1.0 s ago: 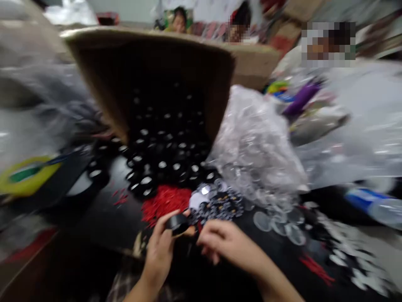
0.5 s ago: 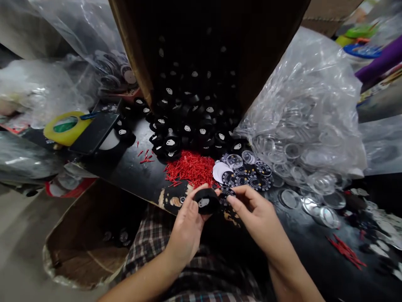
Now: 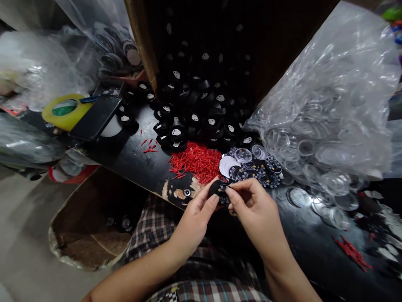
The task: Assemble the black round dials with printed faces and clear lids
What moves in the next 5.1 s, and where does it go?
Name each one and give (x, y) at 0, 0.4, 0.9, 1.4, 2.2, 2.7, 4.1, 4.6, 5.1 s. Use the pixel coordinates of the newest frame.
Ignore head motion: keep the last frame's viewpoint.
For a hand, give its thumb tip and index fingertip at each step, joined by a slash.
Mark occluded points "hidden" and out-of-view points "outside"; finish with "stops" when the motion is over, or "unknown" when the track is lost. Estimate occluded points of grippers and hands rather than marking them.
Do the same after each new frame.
black round dial casing: (218, 192) (218, 197) (202, 203) (202, 190) (213, 189) (214, 193) (220, 189) (217, 188) (223, 205)
printed dial face: (223, 194) (220, 201) (203, 204) (202, 189) (215, 189) (217, 196) (220, 189) (217, 186) hidden
red dial needle: hidden hidden (217, 186) (216, 190) (215, 195) (217, 200) (220, 189) (217, 186) hidden
clear round lid: hidden hidden hidden hidden hidden hidden hidden (217, 185) (224, 200)
left hand: (216, 195)/(219, 179) (224, 207)/(225, 187) (200, 204)/(202, 192) (202, 190)/(207, 186) (217, 195)/(218, 180) (218, 201)/(218, 188) (216, 189)/(219, 179) (210, 181)/(220, 184) (232, 210)/(234, 188)
right hand: (227, 189)/(229, 191) (225, 196)/(234, 199) (221, 192)/(219, 192) (219, 194)/(219, 196) (221, 198)/(220, 204) (224, 202)/(224, 213) (261, 169)/(259, 168) (233, 197)/(226, 186) (230, 181)/(226, 198)

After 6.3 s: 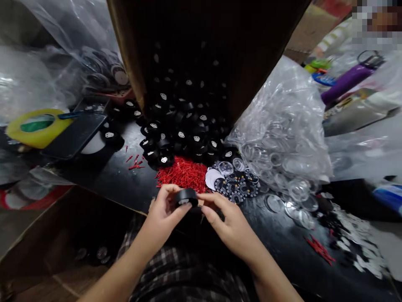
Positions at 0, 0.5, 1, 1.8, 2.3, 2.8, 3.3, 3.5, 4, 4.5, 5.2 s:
black round dial casing: (186, 199) (199, 205) (195, 197) (208, 209) (206, 224) (175, 205) (177, 196) (197, 200) (199, 205) (201, 206) (196, 209)
printed dial face: hidden (238, 186) (217, 202) (213, 212) (208, 228) (176, 205) (178, 196) (199, 200) (202, 208) (203, 210) (197, 210)
red dial needle: hidden hidden hidden hidden hidden (193, 201) (199, 209) (200, 206) (201, 211) (204, 211) (211, 208)
left hand: (185, 195)/(178, 187) (190, 197)/(202, 197) (189, 195)/(197, 187) (206, 210)/(210, 197) (208, 230)/(213, 212) (176, 207)/(180, 196) (182, 199)/(182, 185) (198, 204)/(199, 192) (202, 212)/(201, 199) (203, 213)/(203, 198) (195, 211)/(197, 197)
right hand: (206, 205)/(199, 194) (235, 186)/(236, 185) (222, 200)/(220, 191) (214, 205)/(217, 203) (215, 221)/(215, 216) (198, 198)/(200, 202) (202, 211)/(203, 215) (203, 209)/(203, 214) (205, 213)/(207, 224) (210, 216)/(210, 225) (212, 210)/(213, 214)

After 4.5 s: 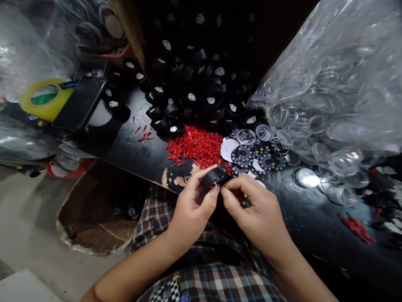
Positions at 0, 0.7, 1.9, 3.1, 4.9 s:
red dial needle: (218, 184) (227, 181) hidden (222, 177) hidden
left hand: (218, 185)/(218, 170) (208, 183)/(211, 169) (219, 191)/(219, 171) (216, 173)/(223, 168) (155, 133)/(148, 123)
right hand: (225, 189)/(225, 198) (227, 183)/(228, 187) (228, 191)/(225, 198) (272, 149)/(265, 147) unknown

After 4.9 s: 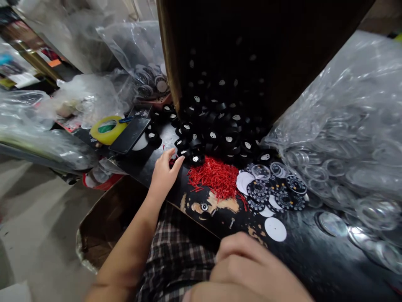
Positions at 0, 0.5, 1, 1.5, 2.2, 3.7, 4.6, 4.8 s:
black round dial casing: (175, 156) (223, 207) (226, 200) (233, 200) (236, 208) (217, 200) (231, 207) (233, 211)
printed dial face: hidden hidden (258, 188) (250, 204) (242, 213) (218, 200) (234, 212) (235, 216)
left hand: (182, 160)/(177, 151) (217, 215)/(218, 184) (223, 204)/(226, 194) (228, 196)/(231, 188) (239, 212)/(242, 198) (219, 201)/(219, 187) (234, 216)/(236, 198) (232, 219)/(235, 199)

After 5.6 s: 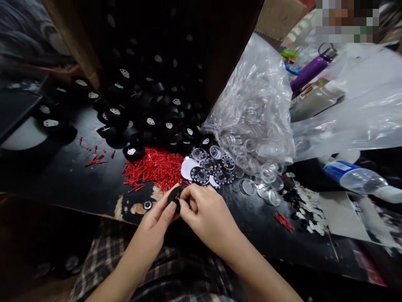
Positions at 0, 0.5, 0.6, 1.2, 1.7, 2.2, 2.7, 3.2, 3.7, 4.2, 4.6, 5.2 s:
black round dial casing: (178, 198) (177, 196) (177, 194) (188, 208) (125, 241) hidden hidden hidden hidden hidden hidden hidden
printed dial face: (180, 200) (179, 196) (179, 194) (188, 210) hidden hidden hidden hidden hidden hidden hidden hidden
clear round lid: hidden (248, 158) (243, 163) (188, 207) (125, 236) hidden hidden hidden hidden hidden hidden hidden
black round dial casing: (133, 152) (133, 152) (133, 152) (133, 152) (133, 152) (128, 156) (164, 201) (165, 201) (179, 200) (173, 217) (160, 208) (165, 198)
printed dial face: hidden hidden hidden hidden hidden hidden hidden (207, 170) (182, 203) (173, 222) (159, 209) (164, 198)
left hand: (174, 201)/(178, 187) (172, 195)/(178, 183) (172, 192)/(179, 184) (194, 215)/(195, 188) (129, 243)/(134, 218) (138, 154)/(123, 139) (160, 206)/(166, 190) (152, 194)/(168, 190) (177, 203)/(182, 186) (173, 226)/(178, 206) (160, 208)/(162, 197) (161, 201)/(166, 190)
right hand: (183, 199)/(181, 204) (239, 155)/(238, 152) (234, 160)/(232, 154) (194, 184)/(191, 200) (179, 196)/(173, 203) (162, 214)/(162, 224) (174, 195)/(176, 197) (213, 173)/(211, 169) (184, 194)/(186, 193) (181, 216)/(178, 209) (187, 185)/(189, 186) (181, 195)/(183, 197)

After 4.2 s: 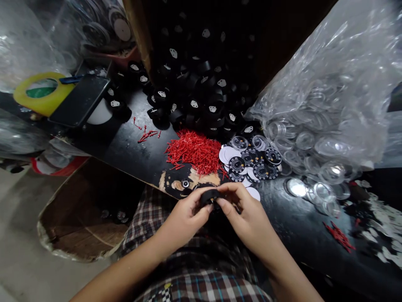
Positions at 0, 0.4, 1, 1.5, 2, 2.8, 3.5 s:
black round dial casing: (211, 197) (198, 187) (206, 178) (202, 172) (212, 177) (215, 180) (210, 186)
printed dial face: (212, 201) (199, 187) (207, 178) (203, 172) (215, 179) (218, 182) (212, 186)
red dial needle: hidden hidden (220, 176) (213, 183) (215, 182) (214, 184) (212, 185)
left hand: (212, 205)/(216, 189) (202, 186)/(201, 177) (204, 179)/(208, 170) (204, 176)/(201, 160) (215, 185)/(215, 172) (216, 187)/(218, 170) (222, 182)/(218, 178)
right hand: (221, 197)/(218, 191) (225, 171)/(227, 172) (219, 178)/(221, 181) (220, 184)/(219, 190) (221, 184)/(221, 193) (221, 185)/(218, 187) (257, 142)/(262, 134)

